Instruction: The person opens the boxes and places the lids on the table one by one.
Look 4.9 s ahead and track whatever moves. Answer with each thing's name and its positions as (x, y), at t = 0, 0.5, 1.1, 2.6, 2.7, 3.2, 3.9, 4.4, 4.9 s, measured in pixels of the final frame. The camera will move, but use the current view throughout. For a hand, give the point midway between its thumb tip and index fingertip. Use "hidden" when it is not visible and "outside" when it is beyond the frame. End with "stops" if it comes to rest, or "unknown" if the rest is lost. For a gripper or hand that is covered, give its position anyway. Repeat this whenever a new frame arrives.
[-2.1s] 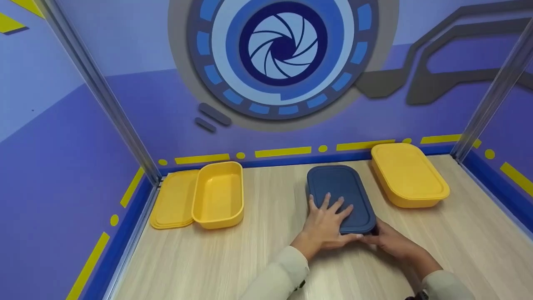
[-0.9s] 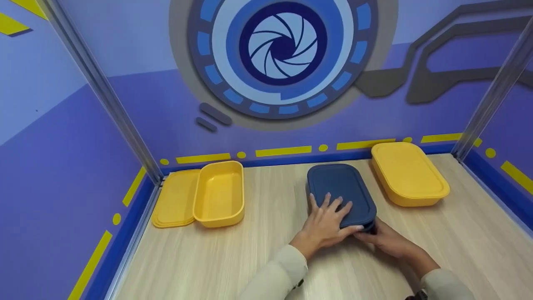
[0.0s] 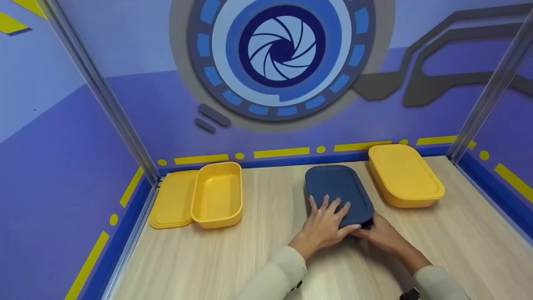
dark blue lid: (338, 194) (338, 193) (334, 184) (298, 180) (296, 180) (285, 190) (280, 196) (272, 196) (263, 195)
left hand: (357, 217) (355, 214) (345, 205) (294, 195) (292, 195) (280, 204) (274, 217) (267, 219) (260, 219)

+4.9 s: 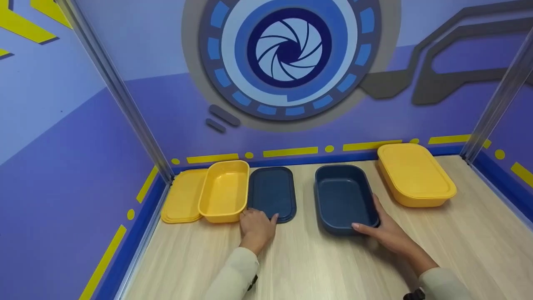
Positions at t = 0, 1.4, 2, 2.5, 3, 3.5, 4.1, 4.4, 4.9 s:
dark blue box: (346, 199) (319, 188) stops
yellow box with lid on: (416, 175) (416, 175) (416, 175) (416, 175) (415, 173) (415, 173) (406, 189) (398, 198) (391, 206)
left hand: (268, 217) (283, 217) (285, 220) (288, 220) (287, 218) (288, 217) (298, 217) (306, 220) (328, 230)
right hand: (366, 209) (338, 195) (341, 196) (386, 181) (401, 185) (400, 189) (390, 208) (381, 219) (374, 227)

